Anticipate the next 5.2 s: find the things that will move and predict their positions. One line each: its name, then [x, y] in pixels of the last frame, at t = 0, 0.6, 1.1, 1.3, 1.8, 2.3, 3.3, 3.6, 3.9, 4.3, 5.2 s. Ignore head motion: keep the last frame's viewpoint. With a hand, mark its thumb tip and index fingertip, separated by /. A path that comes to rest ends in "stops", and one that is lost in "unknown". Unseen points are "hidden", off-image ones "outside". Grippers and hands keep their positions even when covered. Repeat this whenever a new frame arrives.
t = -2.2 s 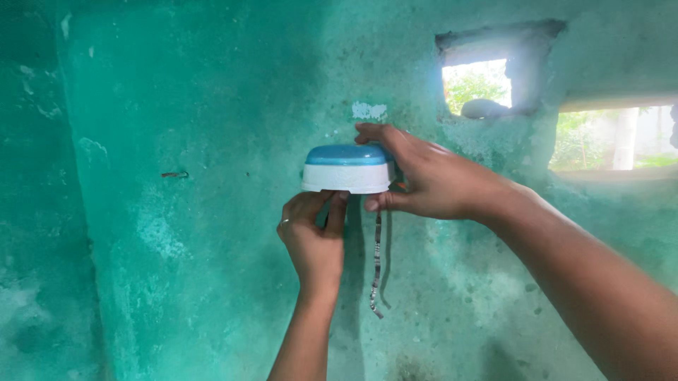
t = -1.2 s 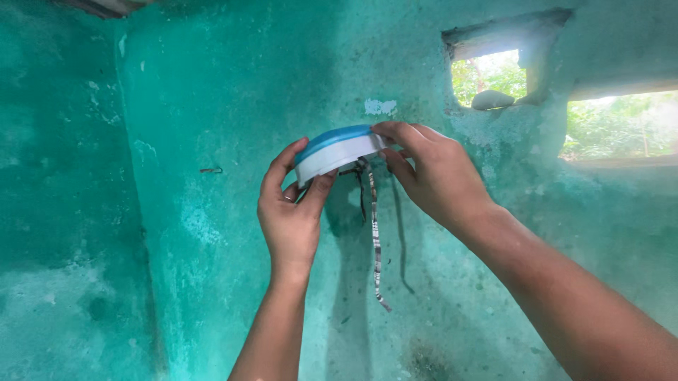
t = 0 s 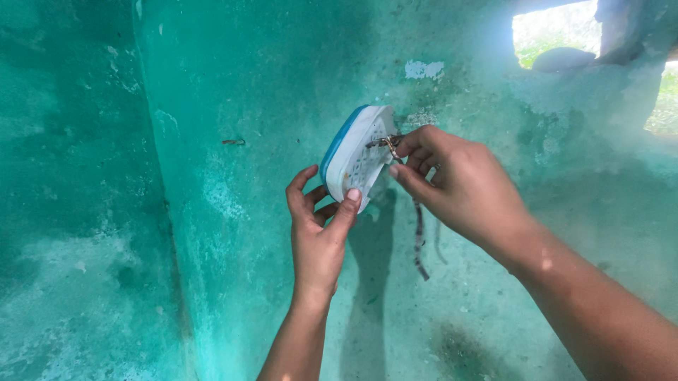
white soap box with blue lid: [358, 157] [357, 135] [368, 121] [377, 113] [401, 103] [395, 85] [406, 104] [407, 97] [411, 98] [410, 99] [404, 102]
striped cloth strip: [418, 222] [435, 182] [402, 206] [428, 210] stops
left hand: [354, 194]/[316, 170] [343, 160]/[317, 130] [340, 143]/[319, 115] [341, 119]/[326, 95] [378, 98]/[361, 71] [375, 127]/[384, 129] [398, 127]/[396, 123] [383, 142]/[379, 139] [384, 141]/[390, 135] [386, 138]/[392, 133] [381, 137]/[388, 135]
right hand: [395, 173]/[407, 155] [399, 112]/[407, 104] [421, 132]/[414, 118] [412, 136]/[410, 124] [436, 139]/[480, 119] [423, 115]/[434, 62] [427, 141]/[446, 84] [425, 134]/[449, 80] [427, 133]/[451, 83] [427, 134]/[449, 82] [426, 134]/[441, 82]

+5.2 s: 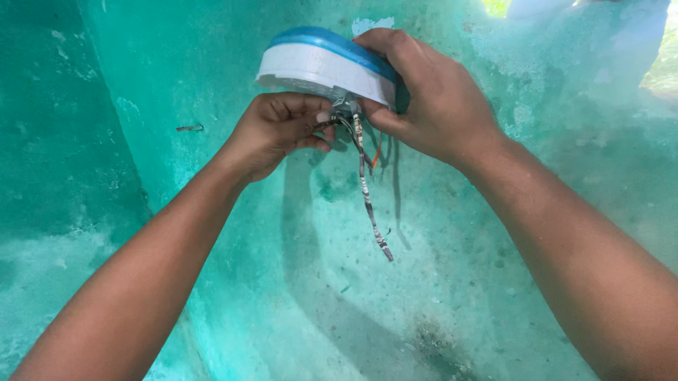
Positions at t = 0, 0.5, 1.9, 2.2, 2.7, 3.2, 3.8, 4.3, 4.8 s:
white soap box with blue lid: [328, 70] [324, 68] [320, 68] [320, 65] [317, 69] [299, 126] [298, 88] [345, 39] [377, 33]
striped cloth strip: [366, 193] [366, 193] [366, 193] [366, 193] [366, 193] [358, 233] [365, 210] [382, 183] [388, 164]
left hand: [322, 115]/[334, 112] [320, 127]/[329, 111] [323, 120]/[331, 111] [315, 127]/[329, 110] [316, 137]/[328, 118] [295, 127]/[302, 113] [292, 130]/[295, 109] [337, 74]/[344, 68] [368, 58]/[374, 53]
right hand: [363, 107]/[365, 41] [361, 107]/[365, 37] [362, 106]/[365, 42] [364, 108]/[370, 38] [362, 111]/[381, 41] [351, 136]/[362, 79] [353, 110]/[363, 48] [384, 79]/outside [408, 41]/outside

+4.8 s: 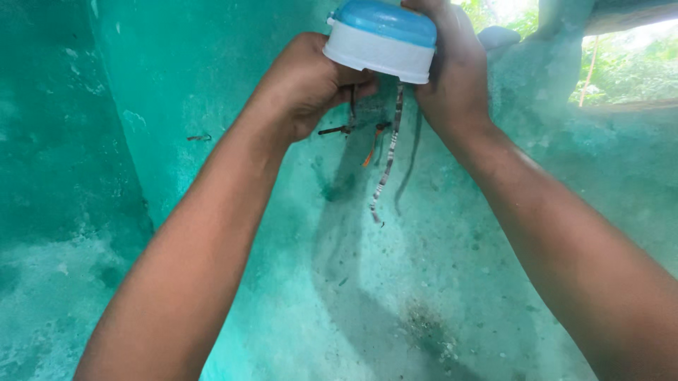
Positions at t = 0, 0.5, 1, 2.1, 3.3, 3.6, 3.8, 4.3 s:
white soap box with blue lid: [381, 41] [348, 76] [371, 26] outside outside outside outside outside
striped cloth strip: [390, 157] [390, 177] [415, 154] outside outside outside outside outside
left hand: [373, 63]/[377, 58] [340, 110]/[349, 107] [322, 87]/[336, 77] outside outside outside outside outside
right hand: [408, 49]/[415, 8] [390, 94]/[379, 44] [401, 80]/[412, 38] outside outside outside outside outside

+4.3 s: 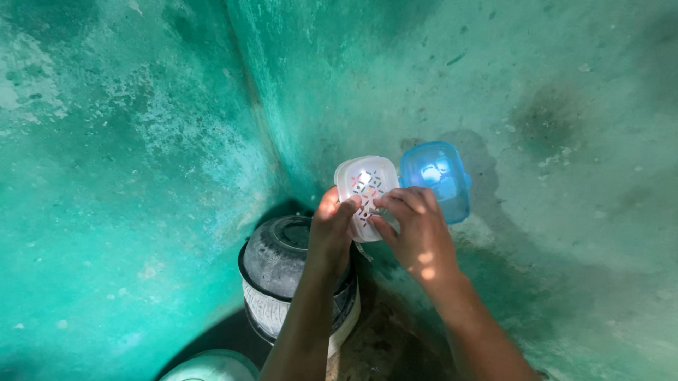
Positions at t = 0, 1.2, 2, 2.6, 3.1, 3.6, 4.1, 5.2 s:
white soap box with blue lid: [369, 195] [362, 204] [374, 205] [377, 210] [379, 214] [378, 213] [379, 198] [380, 191]
striped cloth strip: [362, 251] [377, 203] [421, 186] [429, 173] [411, 186] [411, 208] [425, 207] [408, 210]
left hand: [355, 199]/[359, 185] [341, 196]/[346, 200] [355, 200]/[348, 211] [360, 204]/[352, 213] [363, 205]/[357, 213] [364, 202]/[359, 198] [366, 198]/[354, 184] [369, 203]/[348, 186]
right hand: [374, 221]/[378, 204] [396, 193]/[391, 198] [431, 188]/[434, 190] [440, 171]/[422, 175] [415, 188]/[404, 188] [417, 210]/[414, 199] [417, 210]/[421, 201] [413, 221]/[411, 210]

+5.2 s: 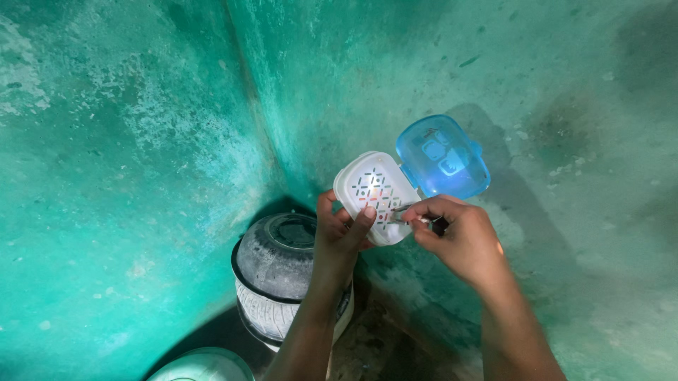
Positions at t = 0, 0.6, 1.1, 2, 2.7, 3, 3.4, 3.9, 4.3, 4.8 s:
white soap box with blue lid: [379, 196] [382, 193] [382, 195] [384, 190] [386, 192] [387, 192] [388, 192] [393, 191] stops
striped cloth strip: [408, 215] [412, 223] [398, 222] [410, 226] [414, 226] [416, 226] [417, 227] [421, 226] [423, 225] hidden
left hand: [369, 208]/[347, 190] [374, 210]/[349, 190] [375, 214]/[351, 192] [381, 214]/[353, 190] [384, 217]/[356, 193] [386, 218]/[357, 195] [385, 220]/[358, 196] [394, 225]/[360, 196] [369, 223]/[364, 204] [389, 231]/[383, 211]
right hand: [413, 226]/[411, 215] [406, 228]/[404, 219] [407, 232]/[397, 229] [398, 227]/[402, 216] [401, 227]/[403, 218] [400, 229]/[404, 219] [401, 231]/[407, 223] [405, 229]/[407, 221] [407, 227]/[410, 220] [401, 232]/[409, 228]

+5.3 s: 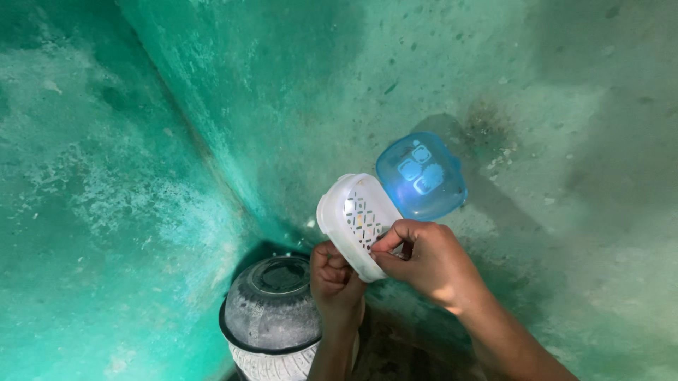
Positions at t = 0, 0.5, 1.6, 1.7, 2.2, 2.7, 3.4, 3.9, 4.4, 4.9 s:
white soap box with blue lid: [362, 222] [372, 222] [394, 230] [396, 233] [398, 244] [397, 247] [409, 238] [406, 227] [359, 220] [367, 201]
striped cloth strip: hidden hidden [445, 285] [444, 288] [457, 301] [457, 286] [373, 232] [355, 239] [392, 229] [401, 158]
left hand: [368, 264]/[345, 246] [371, 264]/[339, 251] [381, 262]/[360, 249] [381, 261]/[362, 249] [400, 255]/[389, 251] [400, 258]/[393, 253] [353, 234]/[356, 231] [290, 240]/[297, 238] [261, 231]/[318, 220] [306, 241]/[336, 155]
right hand: [378, 259]/[380, 252] [385, 258]/[383, 252] [404, 242]/[399, 240] [403, 240]/[400, 240] [412, 234]/[402, 239] [419, 220]/[419, 243] [419, 216]/[411, 227] [424, 206]/[417, 220] [416, 267]/[416, 245] [451, 165]/[434, 148]

